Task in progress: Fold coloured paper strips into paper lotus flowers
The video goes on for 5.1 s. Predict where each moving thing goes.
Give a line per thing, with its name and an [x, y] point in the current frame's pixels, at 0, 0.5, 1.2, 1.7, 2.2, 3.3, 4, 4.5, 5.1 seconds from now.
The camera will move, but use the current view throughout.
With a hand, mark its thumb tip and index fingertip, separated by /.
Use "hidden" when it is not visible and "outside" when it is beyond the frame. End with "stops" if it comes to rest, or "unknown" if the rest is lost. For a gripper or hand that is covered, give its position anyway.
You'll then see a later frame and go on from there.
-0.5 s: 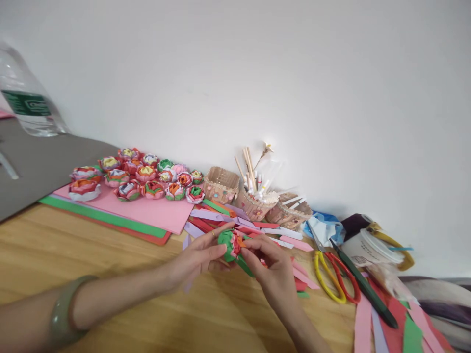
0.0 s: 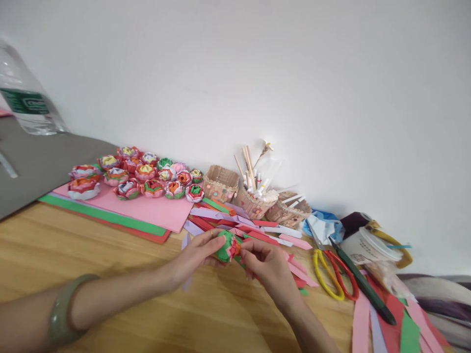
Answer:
left hand: [227, 237]/[235, 238] [234, 247]/[232, 233] [232, 252]/[230, 229] [232, 253]/[233, 232] [234, 263]/[238, 236] [233, 261]/[233, 233] [233, 265]/[236, 233] [230, 250]/[231, 224] [223, 230]/[238, 229]
right hand: [238, 251]/[235, 257] [240, 250]/[236, 255] [238, 244]/[237, 250] [238, 246]/[241, 254] [239, 255]/[242, 258] [242, 245]/[233, 250] [241, 248]/[238, 251] [251, 255]/[237, 239] [245, 246]/[241, 248]

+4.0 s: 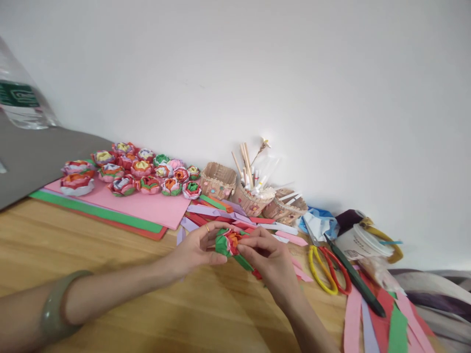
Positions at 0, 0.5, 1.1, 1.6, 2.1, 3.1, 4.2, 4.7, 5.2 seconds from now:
left hand: [230, 261]/[233, 229] [227, 246]/[228, 220] [220, 227]/[235, 225] [220, 222]/[233, 237] [219, 223]/[232, 235] [230, 244]/[230, 226] [230, 247]/[227, 223] [229, 249]/[228, 227] [230, 249]/[229, 228]
right hand: [238, 244]/[235, 247] [248, 251]/[234, 235] [242, 242]/[238, 244] [236, 246]/[236, 253] [231, 249]/[234, 252] [235, 245]/[232, 252] [234, 240]/[229, 247] [236, 241]/[230, 244] [236, 241]/[230, 249]

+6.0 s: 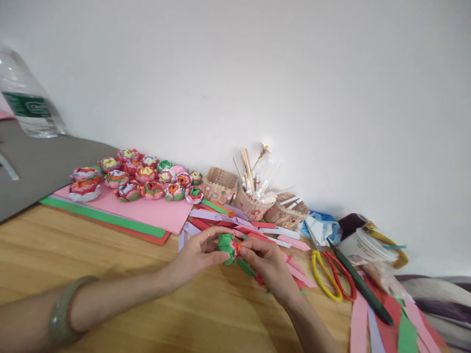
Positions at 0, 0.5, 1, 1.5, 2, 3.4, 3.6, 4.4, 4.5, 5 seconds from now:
left hand: [233, 255]/[235, 236] [233, 261]/[237, 237] [231, 252]/[233, 234] [233, 259]/[235, 237] [233, 260]/[235, 237] [220, 230]/[233, 221] [225, 241]/[233, 222] [233, 267]/[238, 229] [234, 267]/[239, 230] [232, 272]/[237, 233]

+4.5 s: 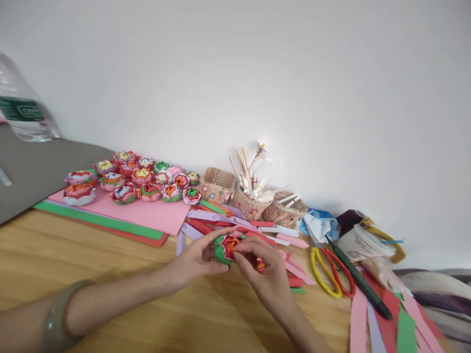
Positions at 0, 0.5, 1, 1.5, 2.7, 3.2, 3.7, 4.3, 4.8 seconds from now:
left hand: [231, 267]/[237, 229] [230, 272]/[235, 232] [232, 262]/[229, 233] [232, 265]/[230, 235] [230, 261]/[225, 232] [230, 264]/[226, 232] [231, 259]/[225, 232] [231, 269]/[229, 235] [232, 270]/[231, 236]
right hand: [236, 252]/[231, 254] [239, 253]/[235, 263] [241, 247]/[235, 256] [240, 250]/[235, 256] [237, 245]/[231, 250] [234, 243]/[233, 253] [236, 239]/[237, 255] [231, 251]/[238, 259] [234, 252]/[239, 260]

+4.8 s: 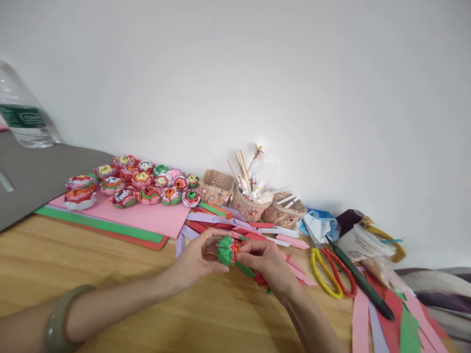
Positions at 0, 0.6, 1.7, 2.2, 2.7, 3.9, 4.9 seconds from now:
paper lotus with green outer petals and orange centre: [229, 251] [230, 250] [229, 252] [229, 249] [223, 241] [215, 249] [217, 256]
left hand: [232, 272]/[230, 238] [232, 269]/[232, 237] [233, 275]/[231, 241] [231, 260]/[230, 236] [227, 254]/[218, 232] [213, 224]/[224, 255] [216, 259]/[220, 247]
right hand: [233, 254]/[238, 261] [236, 252]/[240, 261] [231, 260]/[240, 267] [234, 251]/[238, 260] [243, 242]/[236, 246] [243, 250]/[236, 255] [231, 260]/[224, 264]

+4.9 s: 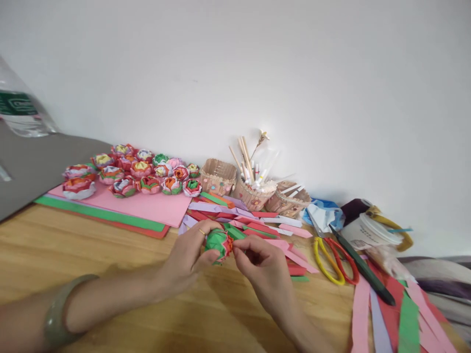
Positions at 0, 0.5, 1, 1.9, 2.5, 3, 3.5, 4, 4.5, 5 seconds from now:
paper lotus with green outer petals and orange centre: [219, 245] [222, 243] [224, 244] [227, 247] [226, 244] [227, 246] [228, 246] [229, 246] stops
left hand: [219, 248]/[223, 237] [225, 251]/[225, 234] [226, 258]/[228, 231] [229, 270]/[233, 232] [229, 263]/[230, 229] [231, 268]/[232, 232] [231, 266]/[233, 230] [234, 269]/[234, 232] [236, 272]/[238, 236] [236, 265]/[237, 233]
right hand: [233, 249]/[226, 253] [236, 245]/[228, 251] [236, 244]/[234, 254] [234, 252]/[237, 258] [236, 247]/[234, 254] [232, 251]/[238, 258] [235, 247]/[237, 256] [235, 252]/[237, 258] [238, 257]/[241, 263] [240, 250]/[239, 258]

